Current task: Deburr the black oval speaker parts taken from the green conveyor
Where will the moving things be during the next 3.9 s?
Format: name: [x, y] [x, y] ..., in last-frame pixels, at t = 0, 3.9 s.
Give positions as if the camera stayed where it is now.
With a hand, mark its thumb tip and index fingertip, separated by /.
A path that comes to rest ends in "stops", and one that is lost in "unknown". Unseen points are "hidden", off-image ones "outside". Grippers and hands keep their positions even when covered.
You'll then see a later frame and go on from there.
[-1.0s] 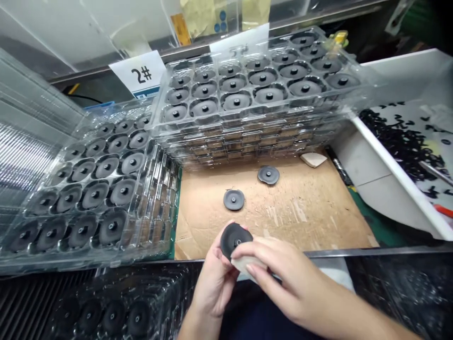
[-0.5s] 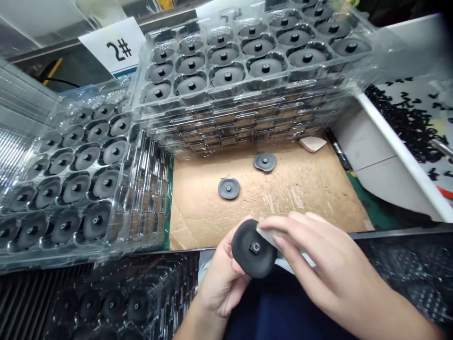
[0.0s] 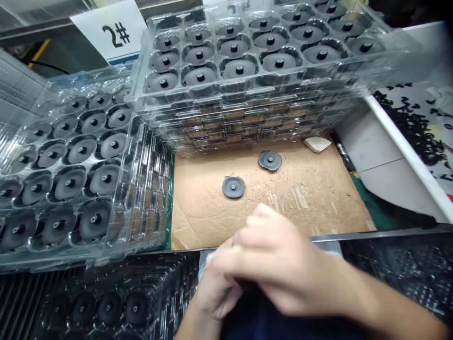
left hand: [249, 263]/[250, 229] [233, 254]/[248, 227]
right hand: [242, 255]/[220, 256] [256, 243]/[227, 250]

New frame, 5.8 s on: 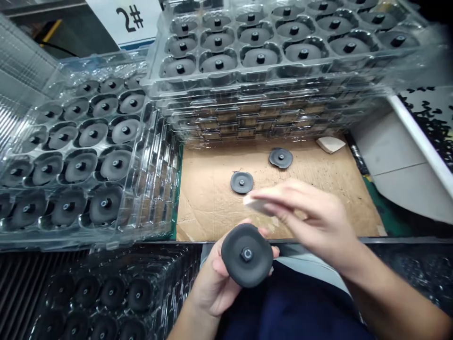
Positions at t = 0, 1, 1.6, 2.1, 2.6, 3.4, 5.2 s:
black oval speaker part: [247, 255] hidden [302, 303] outside outside [252, 264] [261, 266]
white triangular sponge pad: [258, 204] [227, 241] [315, 286] [320, 294] [315, 245] [301, 236] hidden
right hand: [270, 214]/[249, 212] [257, 261]/[231, 246] [367, 331]/[305, 307] [341, 300]/[300, 279] [317, 249]/[298, 230] [299, 228]/[285, 223] [269, 246]/[241, 247]

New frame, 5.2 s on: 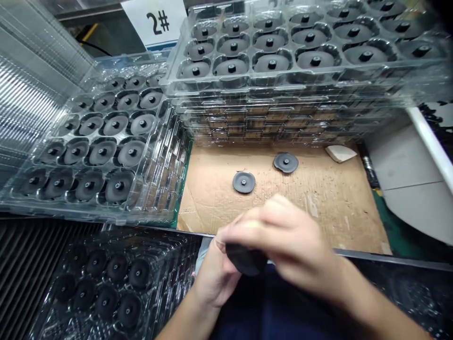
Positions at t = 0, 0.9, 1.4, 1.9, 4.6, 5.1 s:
black oval speaker part: [246, 257] [242, 243] [249, 245] [258, 256] [245, 245] [260, 238]
white triangular sponge pad: hidden [248, 270] [250, 241] [251, 215] [280, 206] [280, 206]
left hand: [236, 264]/[243, 221] [242, 258]/[244, 218] [247, 252]/[246, 216] [242, 270]/[261, 229] [217, 232]/[253, 217] [269, 258]/[223, 201]
right hand: [253, 237]/[228, 236] [246, 260]/[225, 254] [279, 248]/[252, 236] [272, 225]/[249, 216] unknown

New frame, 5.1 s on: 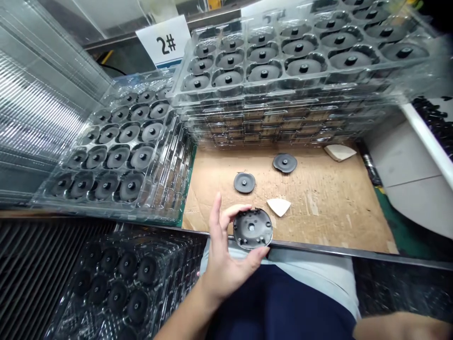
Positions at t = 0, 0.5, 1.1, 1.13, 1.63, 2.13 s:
black oval speaker part: [253, 230] [255, 236] [263, 246] [263, 245] [263, 240] [267, 245]
thin wooden pick: hidden hidden [271, 249] [270, 249] [274, 249] [289, 234]
left hand: [263, 249]/[219, 197] [268, 261]/[225, 198] [268, 264]/[256, 202] [267, 264]/[256, 203] [274, 272]/[255, 199] [274, 275]/[250, 201]

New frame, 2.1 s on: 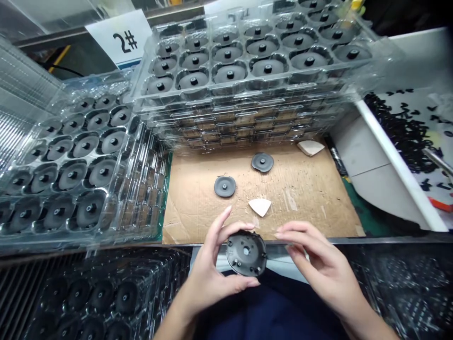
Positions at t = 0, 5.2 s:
left hand: [256, 284]/[226, 208] [236, 313]/[228, 251]
right hand: [286, 246]/[272, 236] [267, 304]/[252, 236]

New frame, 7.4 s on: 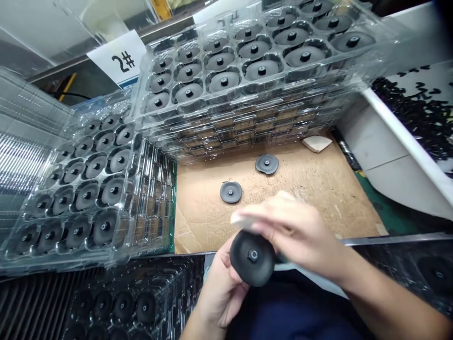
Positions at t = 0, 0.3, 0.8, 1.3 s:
black oval speaker part: [252, 257] [245, 247] [237, 242] hidden
white triangular sponge pad: [245, 220] [244, 231] [242, 251] [248, 237]
left hand: [247, 264]/[248, 232] [222, 259]/[243, 224] [235, 257]/[236, 220] unknown
right hand: [259, 234]/[239, 231] [271, 232]/[262, 228] [240, 255]/[222, 255] [269, 234]/[245, 243]

